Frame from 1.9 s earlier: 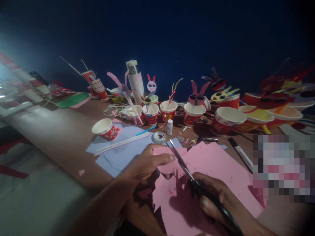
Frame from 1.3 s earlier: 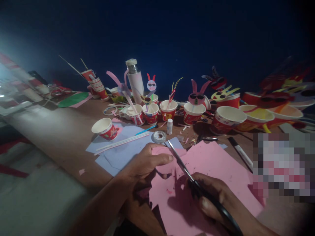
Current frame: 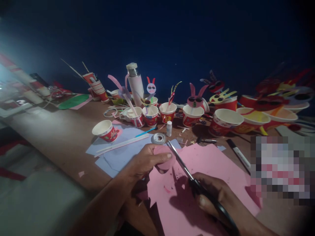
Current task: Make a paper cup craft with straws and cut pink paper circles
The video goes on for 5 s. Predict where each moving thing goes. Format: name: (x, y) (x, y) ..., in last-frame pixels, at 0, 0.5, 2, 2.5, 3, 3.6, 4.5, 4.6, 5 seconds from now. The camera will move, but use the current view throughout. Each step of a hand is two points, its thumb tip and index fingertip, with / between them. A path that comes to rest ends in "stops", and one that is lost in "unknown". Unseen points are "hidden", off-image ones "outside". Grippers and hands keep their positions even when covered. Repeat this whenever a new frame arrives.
left hand: (174, 155)/(171, 160) (175, 159)/(173, 160) (173, 159)/(177, 153) (172, 161)/(176, 153) (172, 161)/(176, 152) (170, 154)/(169, 156) (171, 157)/(171, 155) (171, 157)/(170, 157) (169, 159)/(169, 157)
right hand: (190, 200)/(193, 197) (193, 207)/(189, 197) (194, 206)/(188, 196) (192, 205)/(190, 197) (191, 204)/(190, 197) (191, 203)/(193, 197) (194, 203)/(193, 196) (193, 202)/(191, 195) (193, 205)/(192, 197)

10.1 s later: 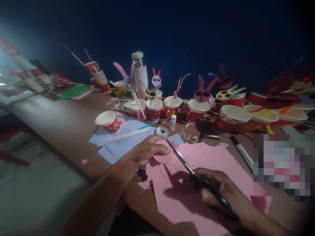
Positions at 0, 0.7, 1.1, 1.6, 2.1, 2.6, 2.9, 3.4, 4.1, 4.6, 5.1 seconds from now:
left hand: (170, 152)/(173, 149) (173, 147)/(173, 148) (175, 147)/(174, 148) (174, 147)/(173, 150) (174, 149)/(174, 150) (174, 148)/(174, 149) (175, 146)/(174, 149) (176, 150)/(174, 153) (175, 150)/(174, 152) (176, 154)/(175, 154) (174, 153)/(172, 155)

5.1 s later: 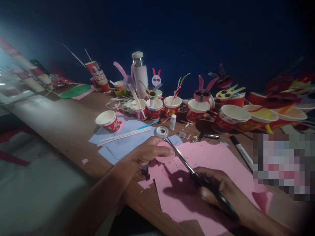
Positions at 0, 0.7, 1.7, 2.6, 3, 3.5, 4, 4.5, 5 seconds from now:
black-handled scissors: (194, 172) (195, 174) (204, 158) (200, 176) (201, 177) (189, 175) (187, 167) stops
small pink paper circle: (165, 152) (164, 152) (163, 139) (175, 157) (169, 150) (159, 138) (163, 153) hidden hidden
left hand: (174, 153)/(172, 154) (173, 154)/(170, 155) (167, 137)/(170, 135) (189, 160)/(188, 158) (183, 153)/(181, 154) (164, 144)/(164, 145) (170, 158)/(172, 162) (172, 156)/(171, 159) (169, 156)/(169, 159)
right hand: (193, 191)/(195, 189) (197, 192)/(194, 189) (212, 168)/(208, 180) (233, 202)/(196, 197) (233, 194)/(198, 200) (198, 215)/(191, 180) (199, 179)/(193, 160) (200, 178)/(193, 162) (197, 179)/(192, 163)

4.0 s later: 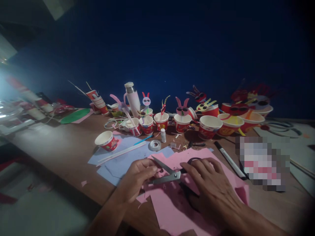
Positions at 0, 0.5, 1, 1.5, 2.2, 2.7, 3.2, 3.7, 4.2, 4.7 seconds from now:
black-handled scissors: (177, 175) (178, 175) (177, 176) (176, 179) (187, 174) (180, 179) (179, 180) (178, 180) (178, 181) (176, 182)
small pink paper circle: (154, 163) hidden hidden hidden (156, 161) (159, 158) (159, 159) (159, 159) (158, 159) (158, 162)
left hand: (159, 167)/(162, 171) (161, 165)/(161, 168) (159, 166)/(160, 169) (160, 168)/(160, 167) (154, 161)/(152, 168) (162, 162)/(165, 160) (161, 163)/(160, 162) (162, 162)/(161, 162) (163, 163)/(161, 163) (161, 170)/(160, 163)
right hand: (188, 185)/(181, 168) (189, 184)/(181, 169) (186, 185)/(181, 170) (188, 192)/(179, 174) (210, 185)/(184, 196) (200, 209)/(180, 199) (191, 212)/(180, 201) (189, 211)/(178, 198) (188, 213)/(177, 198) (188, 213)/(176, 197)

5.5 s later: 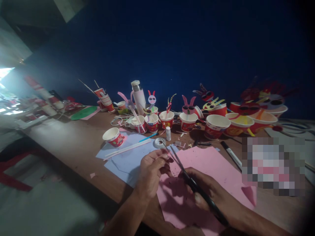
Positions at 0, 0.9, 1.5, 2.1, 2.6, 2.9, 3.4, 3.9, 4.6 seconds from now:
black-handled scissors: (185, 174) (193, 159) (193, 164) (197, 159) (192, 163) (190, 167) (188, 172) (182, 194) (184, 190)
small pink paper circle: (163, 157) (160, 161) (137, 159) (145, 158) hidden hidden hidden hidden hidden
large pink paper sheet: (199, 187) (199, 187) (199, 187) (199, 187) (199, 187) (198, 185) (191, 164) (187, 166) (198, 168)
left hand: (169, 157)/(170, 154) (167, 161)/(168, 166) (140, 165)/(143, 166) (146, 159)/(147, 143) (146, 146)/(150, 149) (164, 149)/(162, 151) (165, 151)/(162, 154) (162, 149)/(159, 156) (167, 160)/(165, 166)
right hand: (187, 195)/(182, 182) (201, 166)/(190, 179) (203, 174)/(188, 179) (207, 177)/(189, 169) (197, 175)/(189, 173) (194, 178)/(188, 179) (200, 188)/(189, 194) (190, 199)/(174, 216) (186, 193)/(174, 203)

